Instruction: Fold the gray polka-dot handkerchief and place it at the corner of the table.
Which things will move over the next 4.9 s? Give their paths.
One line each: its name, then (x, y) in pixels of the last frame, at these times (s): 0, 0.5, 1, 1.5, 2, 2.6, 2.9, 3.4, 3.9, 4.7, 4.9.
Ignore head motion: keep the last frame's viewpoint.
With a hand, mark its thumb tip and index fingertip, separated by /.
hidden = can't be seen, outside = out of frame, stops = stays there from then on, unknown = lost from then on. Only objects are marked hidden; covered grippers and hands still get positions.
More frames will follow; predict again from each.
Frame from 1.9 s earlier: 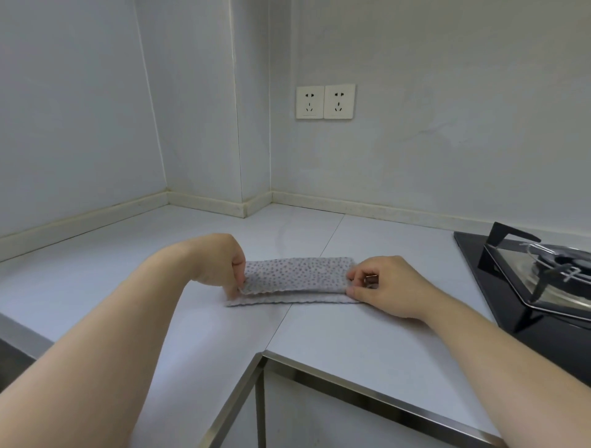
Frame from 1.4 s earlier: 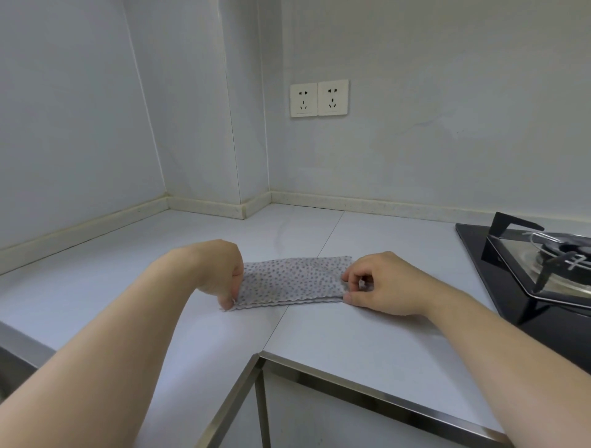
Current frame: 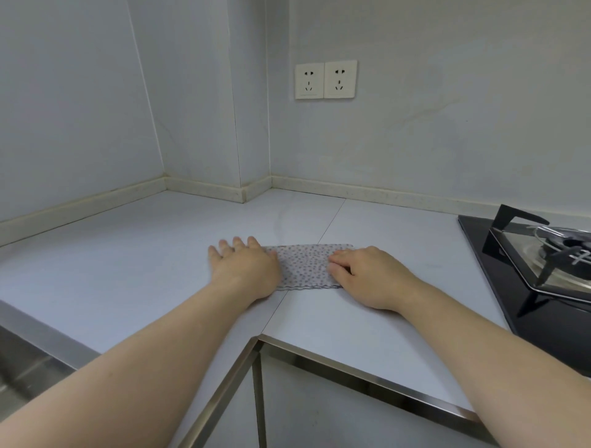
gray polka-dot handkerchief: (294, 267) (289, 268) (294, 267) (302, 261) (341, 252) (293, 276) (295, 277) (298, 283) (295, 288) (300, 242) (298, 238)
left hand: (269, 248)/(249, 233) (275, 251)/(272, 237) (278, 257)/(255, 238) (319, 271)/(294, 242) (365, 323)/(350, 263) (281, 261)/(275, 237) (279, 249)/(275, 232) (276, 255)/(302, 243) (289, 256)/(287, 258) (275, 226)/(281, 209) (266, 223)/(283, 211)
right hand: (331, 264)/(332, 268) (304, 250)/(297, 240) (333, 251)/(348, 240) (341, 244)/(346, 246) (333, 217)/(340, 201) (328, 240)/(324, 232) (316, 252)/(322, 262) (315, 248)/(332, 266) (305, 246)/(321, 255) (321, 208)/(328, 214) (319, 204)/(328, 210)

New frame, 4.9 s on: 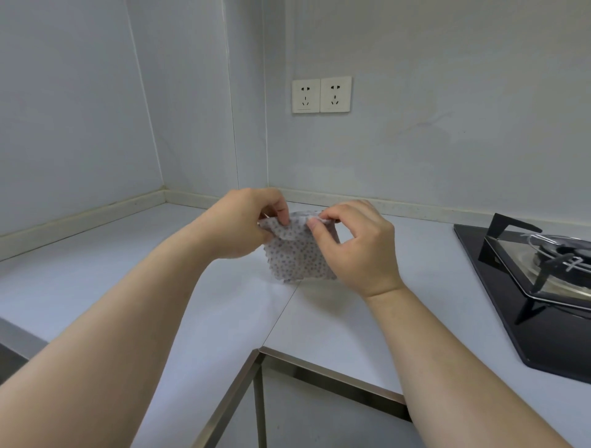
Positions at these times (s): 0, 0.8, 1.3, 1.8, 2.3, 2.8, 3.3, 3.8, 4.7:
gray polka-dot handkerchief: (297, 249) (296, 261) (285, 250) (280, 244) (292, 243) (313, 244) (300, 264) (389, 291) hidden
left hand: (266, 235)/(283, 223) (296, 243)/(297, 234) (267, 226)/(271, 219) (268, 221)/(269, 193) (283, 213)/(282, 215) (287, 204)/(294, 216) (263, 222)/(264, 251) (350, 236)/(353, 257) unknown
right hand: (318, 216)/(326, 221) (313, 222)/(320, 224) (314, 222)/(327, 231) (314, 221)/(331, 230) (319, 220)/(329, 214) (344, 201)/(343, 207) (328, 221)/(324, 248) (432, 256)/(426, 279) unknown

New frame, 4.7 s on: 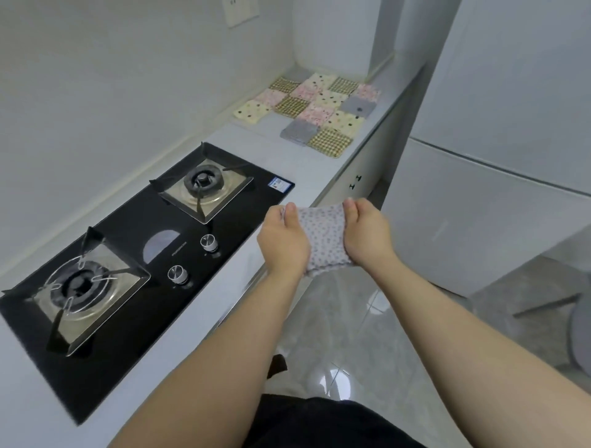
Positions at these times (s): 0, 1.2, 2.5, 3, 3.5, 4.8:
gray polka-dot handkerchief: (324, 237) (348, 105) (301, 131) (304, 127) (304, 130) (302, 114)
left hand: (287, 202)/(292, 221) (338, 108)/(335, 101) (301, 134)/(291, 131) (290, 119)/(286, 119) (288, 122)/(288, 125) (292, 107)/(292, 110)
right hand: (350, 198)/(350, 220) (352, 91)/(344, 88) (311, 126)/(301, 124) (309, 118)/(300, 116) (308, 121)/(301, 120) (298, 103)/(299, 107)

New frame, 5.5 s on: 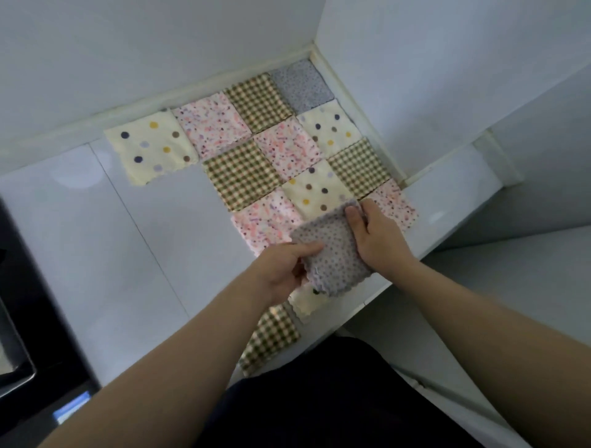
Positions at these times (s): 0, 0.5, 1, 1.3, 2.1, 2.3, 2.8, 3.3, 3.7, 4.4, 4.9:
gray polka-dot handkerchief: (334, 252) (359, 244) (357, 242) (362, 245) (361, 205) (349, 174) (308, 95) (298, 71) (300, 75) (302, 84) (304, 81)
left hand: (325, 246)/(324, 247) (350, 243)/(347, 242) (349, 239)/(334, 229) (338, 243)/(348, 235) (348, 191)/(345, 182) (344, 156)/(329, 155) (303, 103)/(287, 100) (286, 69)/(262, 63) (288, 74)/(270, 64) (301, 84)/(295, 67) (296, 122)/(297, 108)
right hand: (348, 206)/(352, 219) (373, 225)/(372, 217) (367, 226)/(365, 218) (364, 227)/(366, 217) (367, 184)/(355, 170) (364, 149)/(359, 134) (337, 79)/(344, 61) (324, 76)/(318, 65) (329, 82)/(322, 79) (321, 72)/(314, 59) (330, 102)/(321, 92)

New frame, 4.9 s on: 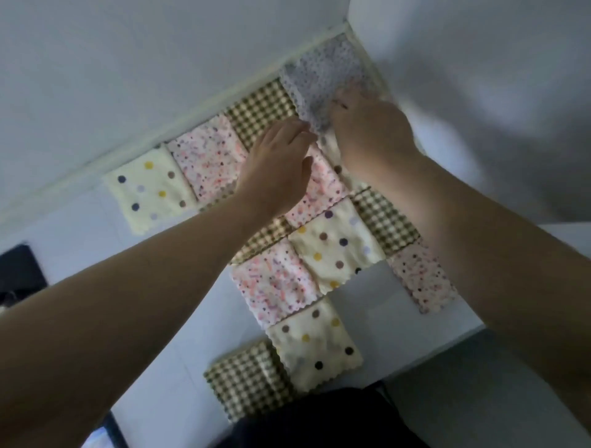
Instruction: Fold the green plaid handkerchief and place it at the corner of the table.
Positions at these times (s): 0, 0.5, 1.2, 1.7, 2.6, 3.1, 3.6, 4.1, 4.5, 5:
green plaid handkerchief: (249, 381) (249, 381) (263, 385) (246, 367) (263, 292) (254, 239) (251, 217) (237, 217) (220, 240) (282, 268)
left hand: (305, 159)/(309, 137) (223, 346)/(232, 331) (237, 373)/(241, 351) (220, 387)/(221, 368) (234, 302)/(208, 284) (219, 255)/(225, 240) (219, 233)/(223, 215) (212, 240)/(207, 221) (189, 261)/(203, 236) (243, 252)/(250, 254)
right hand: (355, 129)/(344, 112) (275, 331)/(262, 327) (267, 374)/(265, 360) (241, 367)/(249, 361) (282, 297)/(282, 292) (275, 230)/(262, 220) (272, 212)/(263, 189) (241, 215)/(249, 205) (218, 246)/(210, 225) (292, 238)/(308, 231)

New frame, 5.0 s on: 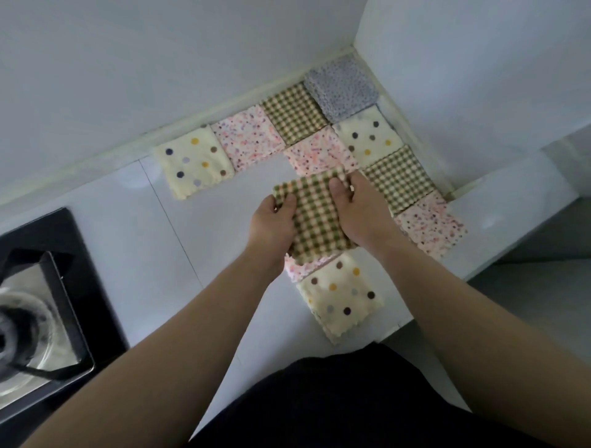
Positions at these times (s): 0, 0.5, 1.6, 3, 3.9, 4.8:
green plaid handkerchief: (316, 216) (375, 208) (400, 170) (274, 225) (290, 263) (299, 263)
left hand: (290, 193)/(295, 196) (352, 197)/(349, 197) (368, 184)/(380, 178) (263, 221)/(268, 213) (272, 223)/(271, 221) (253, 220)/(273, 247)
right hand: (334, 175)/(339, 180) (390, 200)/(395, 194) (412, 182)/(417, 172) (294, 205)/(297, 204) (301, 200)/(298, 226) (330, 200)/(324, 221)

